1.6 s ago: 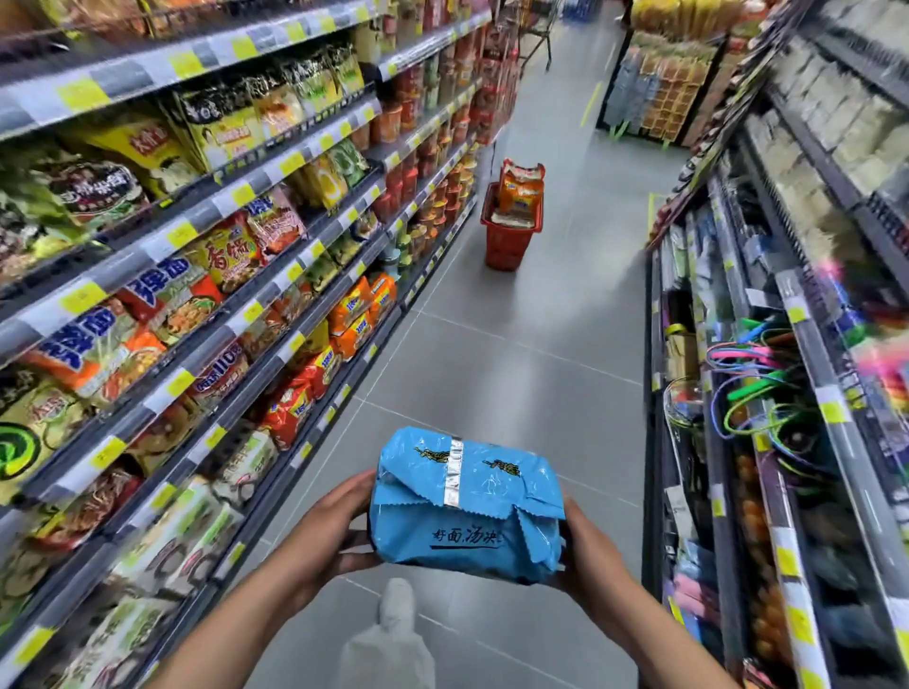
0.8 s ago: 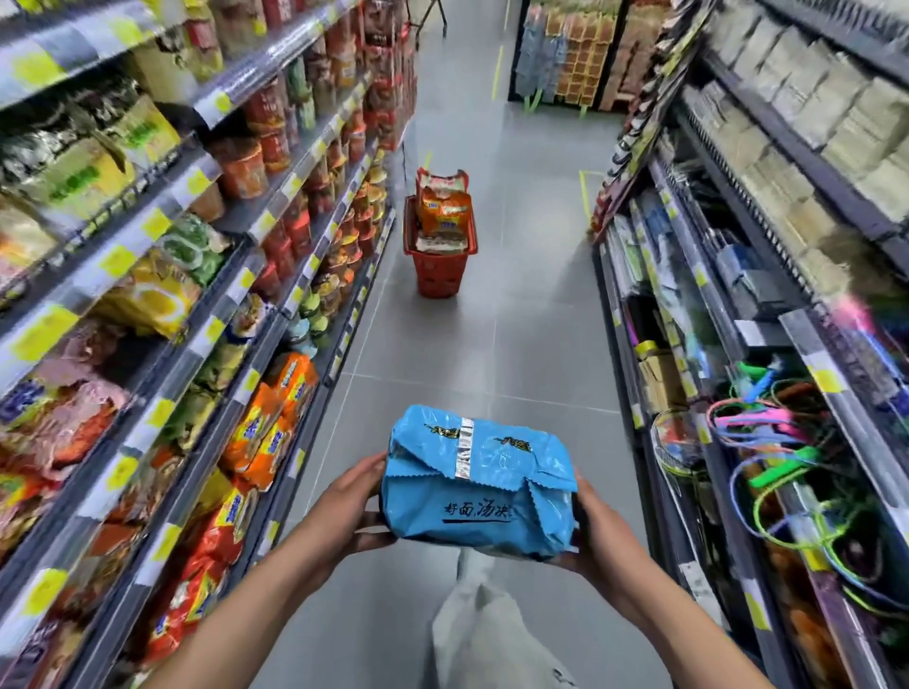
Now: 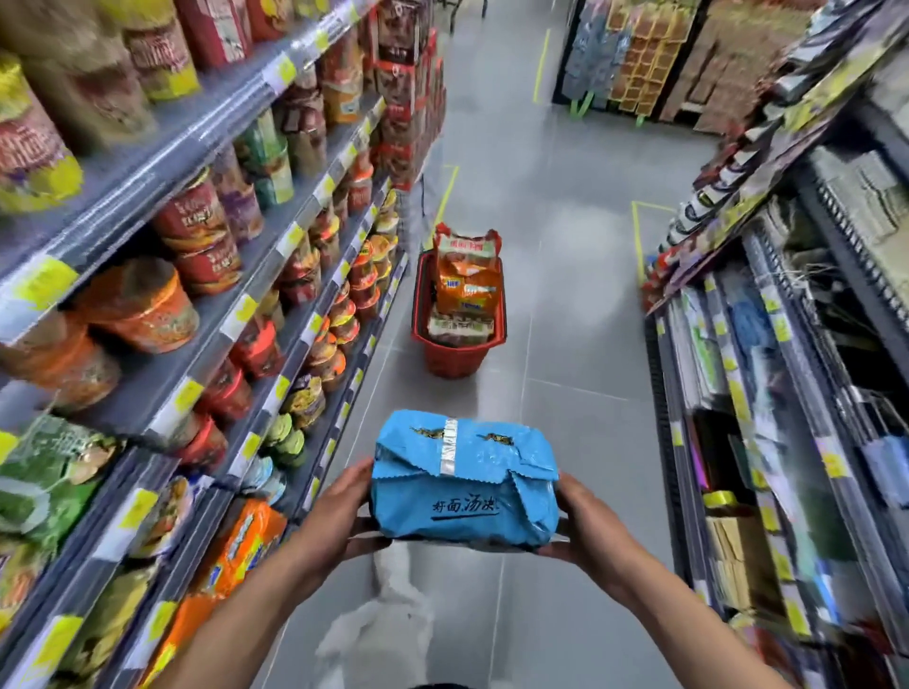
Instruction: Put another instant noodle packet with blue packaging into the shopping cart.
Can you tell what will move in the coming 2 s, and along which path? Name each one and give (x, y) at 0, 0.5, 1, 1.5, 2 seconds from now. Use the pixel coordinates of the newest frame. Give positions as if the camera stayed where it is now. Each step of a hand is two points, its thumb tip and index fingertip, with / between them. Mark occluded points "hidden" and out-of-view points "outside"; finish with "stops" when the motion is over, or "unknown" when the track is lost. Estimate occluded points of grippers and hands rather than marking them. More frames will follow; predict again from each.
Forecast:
blue instant noodle multipack: (464, 479) (471, 299) (473, 303) (468, 312) (466, 312)
left hand: (377, 459)/(394, 454) (419, 287)/(430, 291) (444, 309)/(449, 303) (432, 321)/(434, 313) (435, 311)/(435, 311)
right hand: (542, 463)/(517, 463) (522, 295)/(507, 299) (502, 294)/(493, 299) (494, 306)/(488, 307) (494, 306)/(488, 310)

